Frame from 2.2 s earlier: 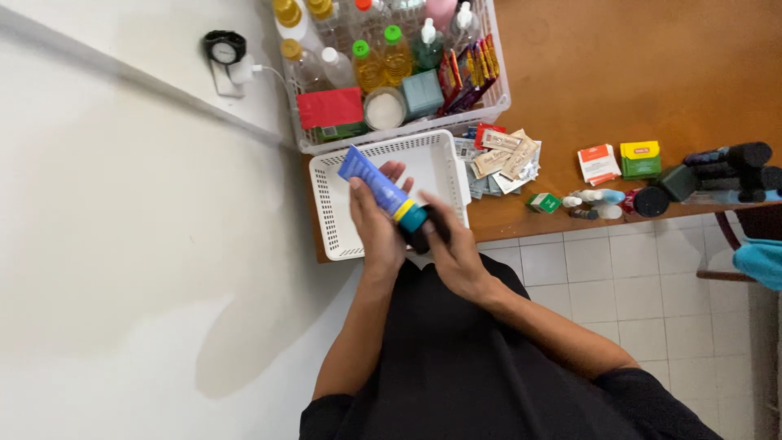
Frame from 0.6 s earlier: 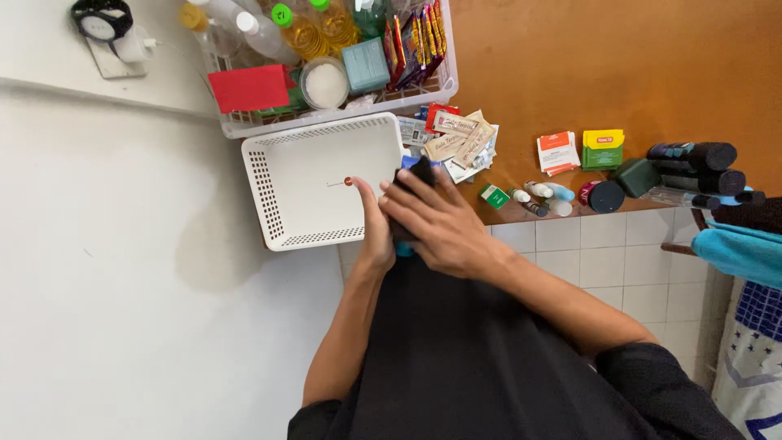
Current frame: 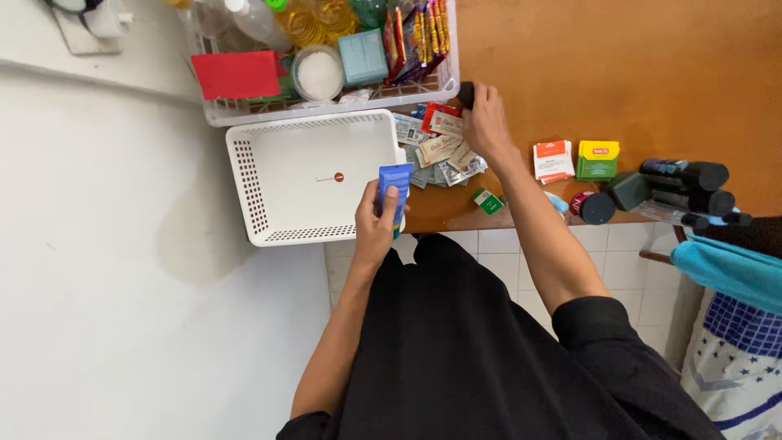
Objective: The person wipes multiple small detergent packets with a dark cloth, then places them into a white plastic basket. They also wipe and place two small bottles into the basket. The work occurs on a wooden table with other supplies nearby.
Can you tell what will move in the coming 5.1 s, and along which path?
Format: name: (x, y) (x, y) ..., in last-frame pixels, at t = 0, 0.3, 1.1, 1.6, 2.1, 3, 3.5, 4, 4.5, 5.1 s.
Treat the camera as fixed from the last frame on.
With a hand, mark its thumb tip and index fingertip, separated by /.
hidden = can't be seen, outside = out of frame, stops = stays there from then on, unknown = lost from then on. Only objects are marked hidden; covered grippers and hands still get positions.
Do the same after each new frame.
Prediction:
blue squeeze tube with teal cap: (393, 196) (375, 187) (258, 156) (257, 151) (259, 151) (258, 123) stops
light blue bottle with black cap: (723, 219) (723, 219) (723, 219) (723, 219) (723, 219) (723, 219) (723, 219) (723, 190) (737, 198) (589, 237)
left hand: (394, 189)/(399, 185) (367, 189)/(366, 177) (229, 184)/(201, 159) (226, 177)/(194, 146) (230, 177)/(202, 147) (450, 217)/(457, 204) (664, 219)/(680, 208) (724, 200)/(737, 189) (728, 200)/(743, 187) (592, 254)/(639, 202)
right hand: (471, 112)/(476, 85) (446, 125)/(446, 110) (223, 161)/(217, 157) (218, 151)/(210, 144) (220, 153)/(210, 138) (476, 233)/(481, 222) (726, 237)/(753, 228) (741, 193)/outside (764, 195)/outside (610, 245)/(651, 218)

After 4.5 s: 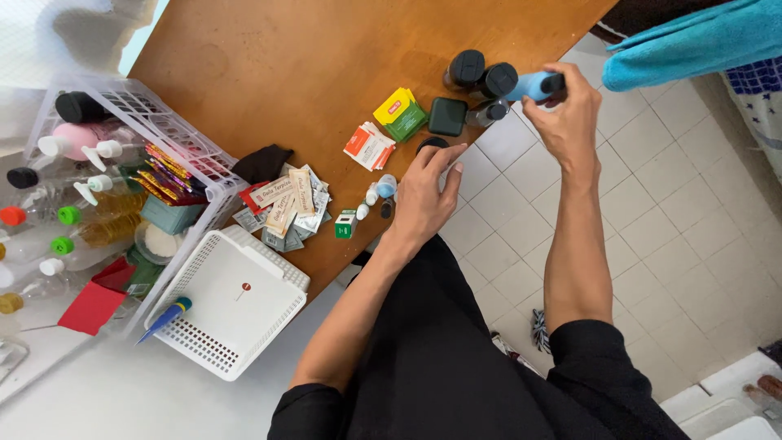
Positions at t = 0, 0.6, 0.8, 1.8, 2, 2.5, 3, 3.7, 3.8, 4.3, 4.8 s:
dark cloth: (262, 163) (262, 163) (262, 163) (262, 163) (264, 152) (235, 170) (160, 351) (104, 407) (105, 401) (113, 373) (206, 353)
light blue bottle with black cap: (533, 87) (354, 324) (226, 407) (198, 360) (213, 334) (197, 334) (172, 427) outside outside outside outside
left hand: (460, 167)/(463, 146) (375, 312)/(348, 274) (271, 380)/(232, 358) (219, 349)/(211, 329) (233, 324)/(225, 306) (193, 332)/(217, 304) (130, 417)/(184, 384) outside/(98, 420) outside/(99, 421) outside/(123, 406) outside
right hand: (521, 100)/(541, 71) (354, 323)/(358, 288) (233, 416)/(225, 369) (258, 206)/(251, 193) (249, 188)/(240, 169) (228, 226)/(220, 216) (102, 424)/(106, 416) outside outside outside/(56, 434) (139, 410)/(152, 404)

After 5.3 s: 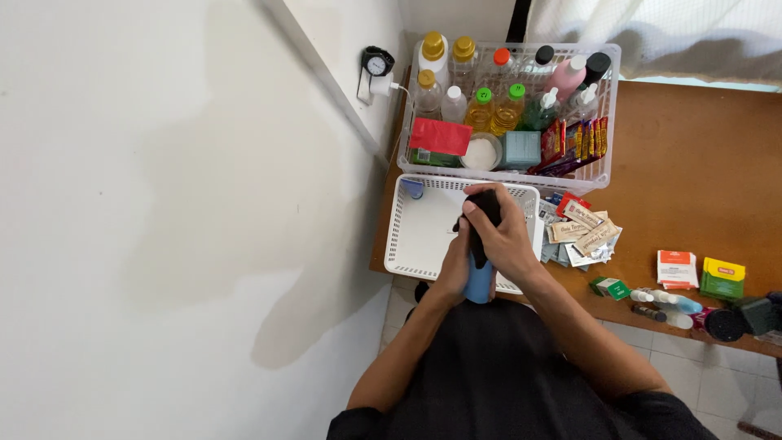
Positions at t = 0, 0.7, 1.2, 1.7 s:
dark cloth: (481, 218) (463, 215) (466, 214) (478, 212)
light blue bottle with black cap: (479, 269) (456, 255) (460, 259) (469, 263)
left hand: (464, 222)/(491, 241) (442, 219)/(475, 234) (441, 215)/(476, 230) (457, 223)/(489, 240)

